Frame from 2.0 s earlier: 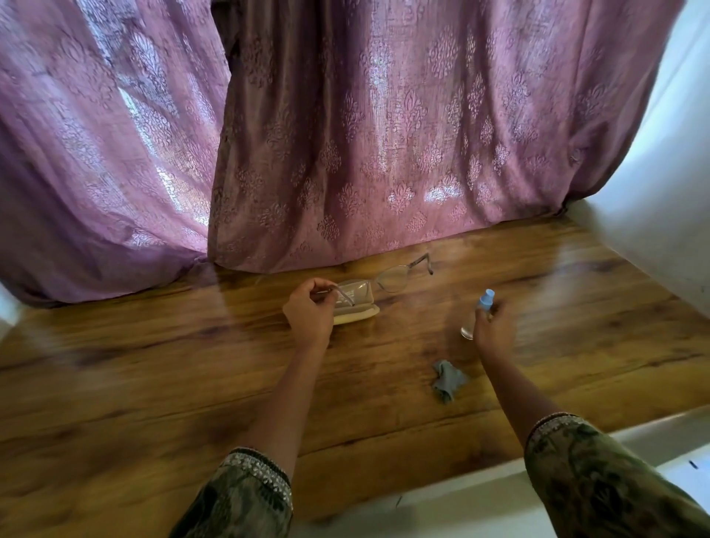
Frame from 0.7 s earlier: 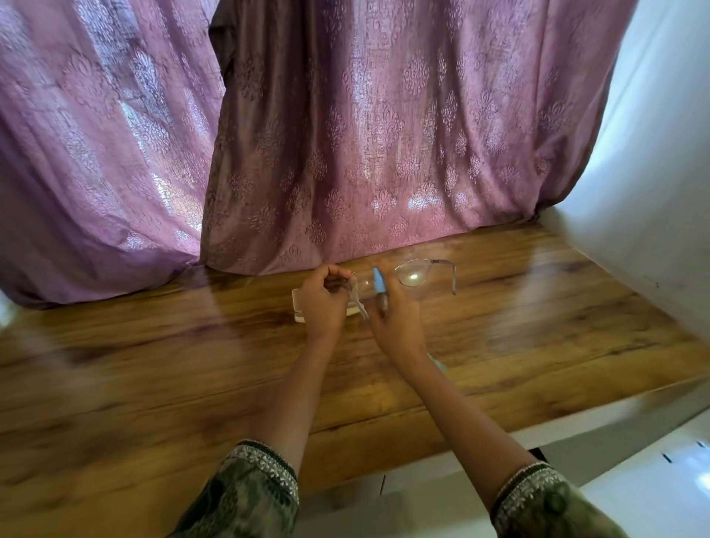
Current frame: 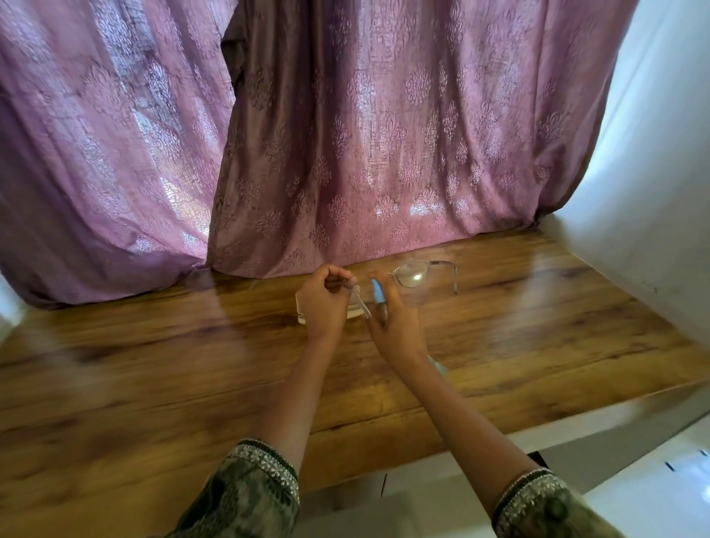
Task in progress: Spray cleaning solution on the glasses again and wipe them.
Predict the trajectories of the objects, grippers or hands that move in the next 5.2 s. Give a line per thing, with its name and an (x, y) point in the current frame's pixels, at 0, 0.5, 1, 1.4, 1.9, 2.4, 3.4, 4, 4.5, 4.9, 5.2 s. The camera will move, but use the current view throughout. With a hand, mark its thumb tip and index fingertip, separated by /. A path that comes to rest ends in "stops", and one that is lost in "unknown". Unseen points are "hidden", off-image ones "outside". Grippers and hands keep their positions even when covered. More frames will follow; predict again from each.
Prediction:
thin-framed eyeglasses: (394, 274) (387, 273) (385, 274) (384, 272) (384, 268) (380, 265) (379, 267) (385, 278) (388, 284) (392, 285) (400, 281)
small clear spray bottle with blue top: (380, 303) (412, 291) (414, 294) (416, 300) (448, 295) (458, 292) (460, 312) stops
grey-green cleaning cloth: (439, 368) (439, 368) (439, 368) (439, 368) (439, 368) (439, 368) (439, 368) (423, 368) (412, 352) (393, 287) (382, 291)
left hand: (355, 279)/(351, 277) (350, 281)/(348, 276) (348, 283)/(347, 277) (349, 280)/(347, 276) (350, 277)/(349, 273) (346, 272)/(348, 268) (346, 275)/(345, 272) (349, 289)/(347, 285) (350, 296)/(350, 290) (365, 293)/(363, 288) (368, 291)/(363, 288)
right hand: (377, 314)/(374, 273) (411, 301)/(407, 260) (411, 304)/(407, 265) (409, 311)/(412, 271) (444, 304)/(449, 295) (454, 300)/(462, 294) (456, 327)/(479, 311) (418, 362)/(438, 356) (409, 347)/(413, 348) (391, 289)/(396, 288) (379, 300)/(382, 291)

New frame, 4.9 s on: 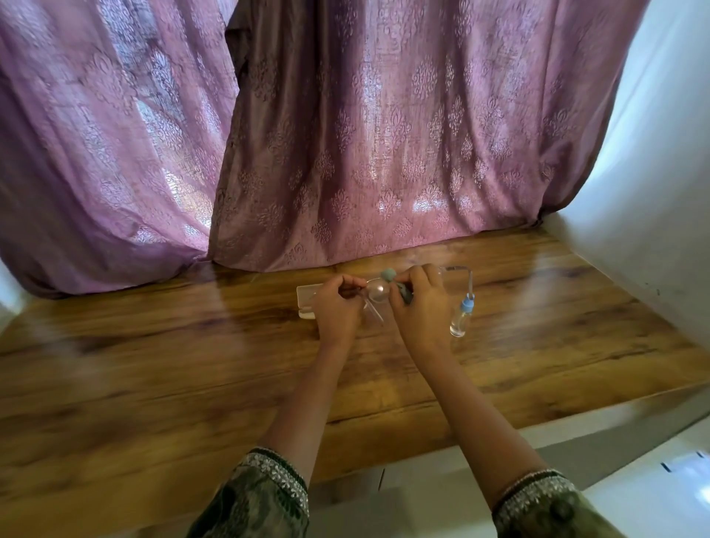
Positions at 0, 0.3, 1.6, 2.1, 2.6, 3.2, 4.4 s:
grey-green cleaning cloth: (397, 284) (386, 287) (389, 282) (381, 291) (385, 293) (379, 288) (373, 302)
left hand: (367, 289)/(365, 284) (370, 287)/(366, 284) (364, 282)/(362, 279) (361, 284)/(361, 280) (360, 288)/(359, 284) (359, 286)/(358, 280) (351, 287)/(351, 281)
right hand: (394, 286)/(399, 285) (381, 296)/(384, 287) (388, 284)/(393, 282) (389, 309)/(385, 297) (383, 299)/(386, 297) (375, 285)/(381, 286) (370, 297)/(371, 296)

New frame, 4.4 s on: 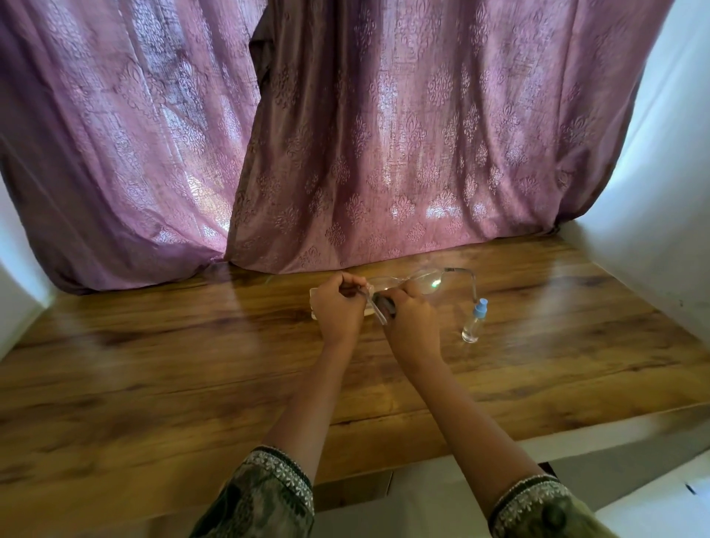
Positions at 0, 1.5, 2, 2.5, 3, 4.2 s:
grey-green cleaning cloth: (385, 304) (389, 296) (396, 294) (392, 291) (440, 283) (432, 285)
right hand: (382, 298)/(383, 297) (384, 290)/(385, 289) (390, 290)/(392, 288) (386, 285)/(389, 284) (436, 282)/(440, 281) (426, 280)/(430, 277)

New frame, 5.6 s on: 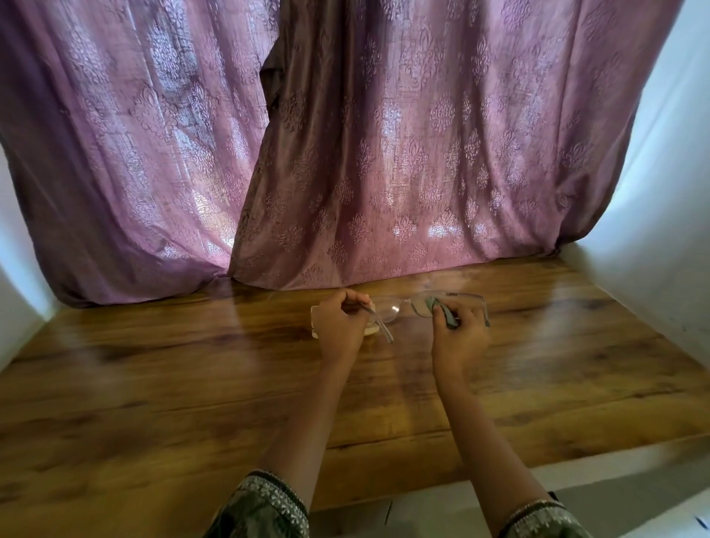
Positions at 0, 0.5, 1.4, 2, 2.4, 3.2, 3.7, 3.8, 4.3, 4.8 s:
thin-framed eyeglasses: (406, 302) (407, 304) (399, 318) (378, 318) (379, 321) (376, 315) (372, 319) (368, 319) (350, 314) (365, 325)
grey-green cleaning cloth: (443, 311) (443, 314) (431, 326) (436, 343) (396, 299) (429, 295) (420, 295) (440, 304) (448, 348) (456, 308)
left hand: (366, 306)/(368, 300) (368, 307)/(369, 301) (371, 315)/(373, 308) (377, 297)/(373, 293) (383, 297)/(380, 289) (375, 290)/(372, 284) (377, 293)/(373, 288) (375, 291)/(370, 286) (349, 268)/(344, 268) (362, 289)/(353, 297)
right hand: (440, 306)/(443, 302) (437, 309)/(441, 304) (427, 324)/(432, 317) (425, 334)/(427, 326) (391, 296)/(386, 282) (424, 295)/(424, 280) (421, 296)/(420, 285) (437, 301)/(438, 291) (445, 326)/(431, 332) (450, 280)/(434, 299)

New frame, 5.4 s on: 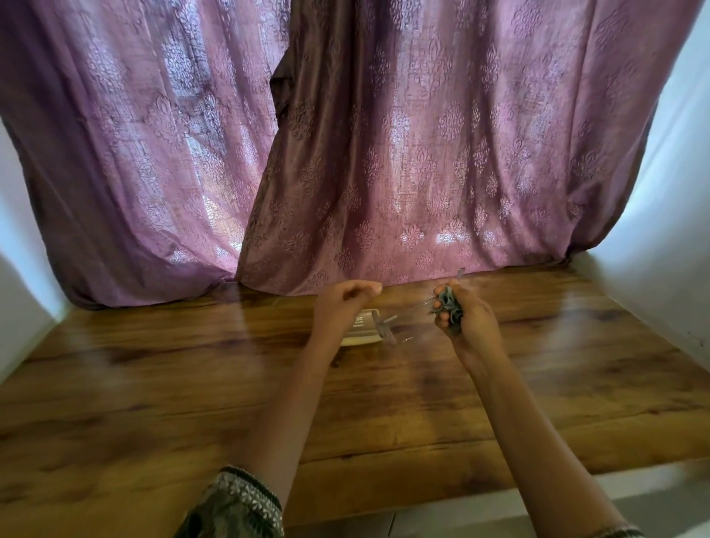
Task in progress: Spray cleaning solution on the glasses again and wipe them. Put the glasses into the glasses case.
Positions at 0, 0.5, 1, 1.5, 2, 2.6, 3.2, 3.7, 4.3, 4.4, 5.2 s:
thin-framed eyeglasses: (386, 325) (388, 321) (392, 321) (389, 323) (390, 325) (387, 324) (366, 323) (381, 320) (409, 310) (411, 311) (412, 316)
grey-green cleaning cloth: (448, 307) (449, 317) (408, 310) (402, 311) (408, 318) (429, 319) (444, 359) (441, 399) stops
left hand: (381, 290)/(384, 286) (395, 305)/(395, 296) (389, 300)/(391, 294) (391, 301)/(392, 293) (392, 307)/(394, 298) (385, 310)/(387, 303) (341, 294)/(339, 286) (345, 300)/(345, 292) (370, 296)/(363, 294) (369, 295)/(365, 290) (366, 301)/(373, 283)
right hand: (450, 280)/(438, 290) (463, 295)/(445, 301) (401, 314)/(399, 297) (409, 310)/(401, 293) (403, 320)/(399, 307) (422, 319)/(417, 306) (443, 356)/(444, 354) (435, 340)/(434, 333) (453, 306)/(461, 290) (456, 307)/(462, 293) (456, 318)/(452, 309)

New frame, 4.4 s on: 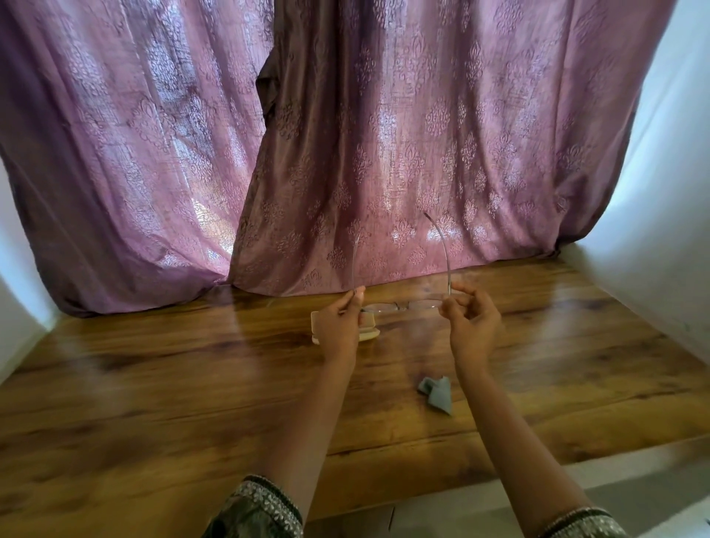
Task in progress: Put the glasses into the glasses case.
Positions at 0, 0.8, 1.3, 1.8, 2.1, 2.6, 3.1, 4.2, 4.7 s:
thin-framed eyeglasses: (403, 306) (404, 312) (408, 309) (410, 299) (409, 290) (403, 287) (398, 284) (359, 337) (345, 374)
translucent glasses case: (349, 327) (349, 327) (349, 327) (349, 327) (349, 327) (349, 327) (349, 327) (345, 353) (341, 364)
left hand: (361, 292)/(357, 287) (358, 298)/(365, 280) (370, 299)/(377, 285) (370, 288)/(373, 283) (367, 280)/(372, 284) (354, 270)/(364, 280) (310, 317)/(303, 324) (312, 374)/(311, 364) (307, 385)/(305, 373)
right hand: (447, 301)/(452, 286) (447, 312)/(443, 303) (448, 311)/(445, 306) (452, 301)/(447, 293) (451, 285)/(447, 281) (443, 286)/(439, 279) (432, 286)/(431, 283) (399, 331)/(394, 328) (380, 366)/(375, 363)

